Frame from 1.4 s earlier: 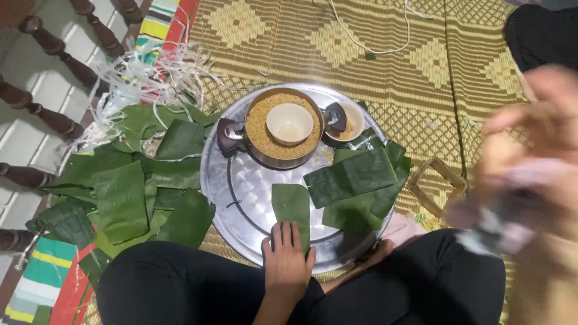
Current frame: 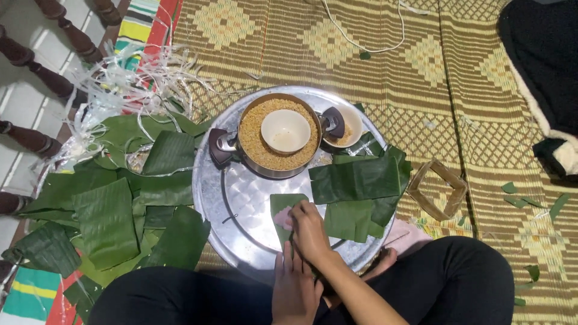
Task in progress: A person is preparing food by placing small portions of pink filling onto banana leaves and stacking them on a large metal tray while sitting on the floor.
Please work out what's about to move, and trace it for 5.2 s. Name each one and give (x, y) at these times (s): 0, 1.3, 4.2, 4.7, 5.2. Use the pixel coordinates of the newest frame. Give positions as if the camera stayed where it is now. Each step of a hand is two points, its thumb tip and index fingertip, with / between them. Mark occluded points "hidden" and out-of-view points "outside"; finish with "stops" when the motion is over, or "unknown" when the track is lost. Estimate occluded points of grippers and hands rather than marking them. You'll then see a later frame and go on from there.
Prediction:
small pink cloth: (284, 218) (273, 193) hidden (300, 199) (305, 218)
tapered banana leaf piece: (289, 221) (286, 224) hidden hidden (293, 238)
right hand: (294, 220)/(291, 216) (281, 200)/(276, 195) unknown

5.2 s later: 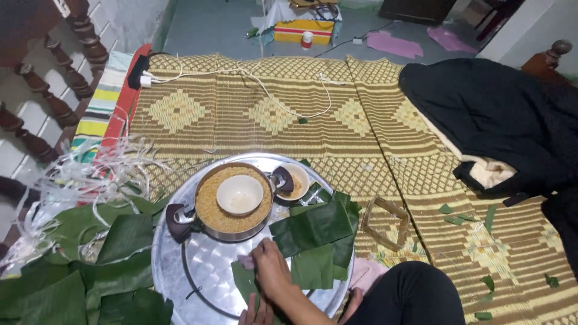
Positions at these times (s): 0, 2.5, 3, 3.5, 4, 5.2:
small pink cloth: (247, 262) hidden hidden hidden (257, 250) (225, 241)
tapered banana leaf piece: (248, 284) (234, 258) (239, 270) (237, 270) (237, 273) (239, 284)
left hand: (284, 322)/(270, 295) (255, 282)/(244, 269) (257, 294)/(245, 280) (256, 291)/(244, 276) (245, 285)/(232, 262) (252, 289)/(219, 259)

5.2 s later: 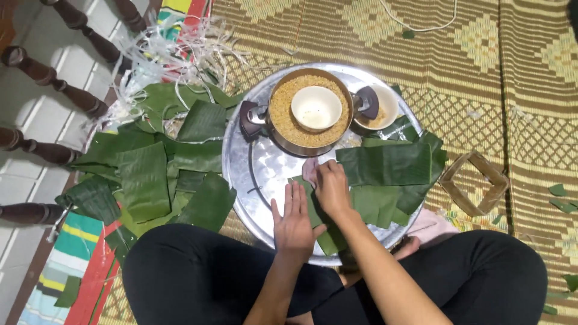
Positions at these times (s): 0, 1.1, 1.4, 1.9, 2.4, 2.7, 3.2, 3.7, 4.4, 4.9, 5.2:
small pink cloth: (311, 170) (351, 198) (308, 194) (304, 185) (337, 164) (377, 177) (350, 188) (304, 193) (315, 160) (306, 159) (305, 199)
tapered banana leaf piece: (316, 215) (321, 186) (324, 190) (318, 183) (313, 199) (330, 199) (321, 199) (307, 198) (305, 205) (306, 205) (310, 198)
left hand: (327, 224)/(303, 185) (310, 202)/(305, 180) (323, 235)/(308, 207) (323, 238)/(305, 212) (319, 239)/(307, 219) (326, 233)/(323, 222) (323, 237)/(305, 208) (326, 243)/(307, 217) stops
right hand: (315, 179)/(317, 175) (352, 207)/(356, 201) (319, 204)/(318, 196) (314, 199)/(313, 179) (348, 175)/(348, 165) (390, 182)/(387, 172) (363, 195)/(358, 183) (314, 205)/(309, 198) (322, 175)/(318, 171) (317, 175)/(312, 171) (320, 211)/(312, 200)

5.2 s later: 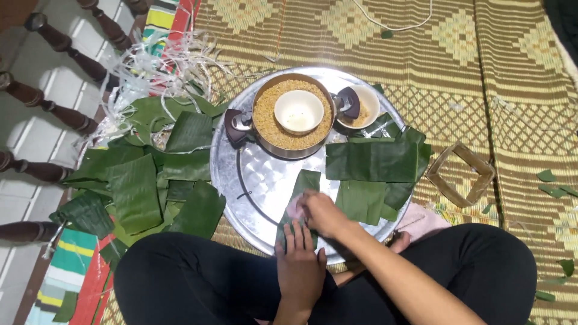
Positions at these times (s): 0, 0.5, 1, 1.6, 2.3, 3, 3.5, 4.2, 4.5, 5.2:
small pink cloth: (296, 208) (344, 190) (365, 185) (349, 195) (297, 193) (307, 217) (300, 214) (384, 189) stops
tapered banana leaf piece: (301, 206) (304, 209) (312, 221) (311, 215) (287, 227) (295, 221) (296, 230) (320, 221) (337, 205) (368, 188)
left hand: (322, 252)/(302, 227) (324, 247)/(310, 224) (302, 216)/(314, 196) (306, 241)/(296, 209) (317, 248)/(292, 223) (316, 250)/(293, 224) (319, 255)/(296, 228) (320, 245)/(314, 243) (327, 224)/(327, 219) (180, 205)/(180, 202)
right hand: (312, 217)/(303, 208) (347, 191)/(341, 184) (371, 192)/(366, 183) (355, 200)/(350, 192) (303, 206)/(301, 201) (316, 231)/(313, 222) (310, 223)/(306, 213) (382, 191)/(385, 183) stops

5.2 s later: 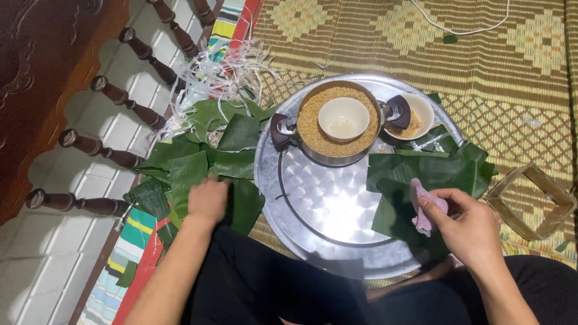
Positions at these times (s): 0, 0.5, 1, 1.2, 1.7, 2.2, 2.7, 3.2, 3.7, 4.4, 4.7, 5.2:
small pink cloth: (425, 207) (425, 202) (416, 202) (418, 204) (388, 211) (384, 208) (347, 211) (333, 215) (333, 204) (324, 200) (325, 183) (332, 199)
slit banana leaf piece: hidden (184, 170) (144, 167) (180, 180) (328, 207) (325, 201) (335, 209) (332, 213) (339, 214) (340, 210) stops
left hand: (223, 196)/(224, 193) (215, 182)/(211, 179) (125, 185)/(130, 179) (161, 179)/(173, 164) (300, 180)/(288, 171) (361, 240)/(347, 211) (360, 247)/(342, 225) (356, 249)/(342, 229) (362, 254)/(342, 227) (357, 257)/(346, 229) (355, 262)/(347, 231) (360, 259)/(347, 225)
right hand: (423, 205)/(428, 203) (424, 202)/(431, 201) (414, 201)/(421, 199) (418, 204)/(422, 198) (386, 212)/(386, 200) (394, 213)/(392, 203) (361, 209)/(351, 193) (340, 212)/(337, 206) (339, 202)/(341, 195) (331, 197)/(332, 193) (332, 185)/(332, 179) (339, 200)/(338, 195)

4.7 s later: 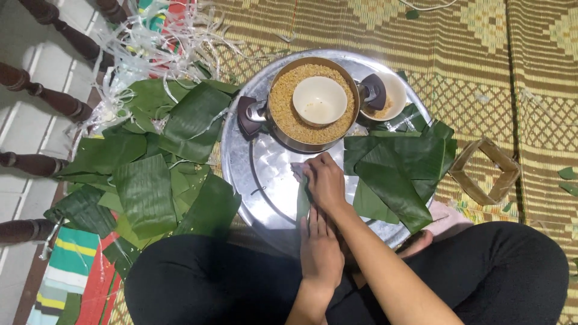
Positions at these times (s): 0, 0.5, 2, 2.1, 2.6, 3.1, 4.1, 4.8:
small pink cloth: (301, 171) (310, 186) (319, 172) (319, 189) (318, 177) (324, 163) (353, 232) (352, 217)
slit banana leaf piece: (312, 199) (314, 195) (314, 199) (315, 195) (314, 201) (318, 202) (297, 201) (305, 196)
left hand: (336, 247)/(326, 217) (342, 244)/(327, 212) (340, 243)/(326, 212) (338, 243)/(329, 211) (343, 243)/(333, 214) (345, 239)/(328, 211) (278, 190)/(264, 186) (307, 233)/(280, 204)
right hand: (309, 172)/(308, 166) (318, 187)/(316, 182) (326, 174)/(329, 171) (327, 189)/(330, 187) (328, 182)/(327, 182) (328, 169)/(329, 170) (359, 217)/(345, 218) (359, 209)/(354, 206)

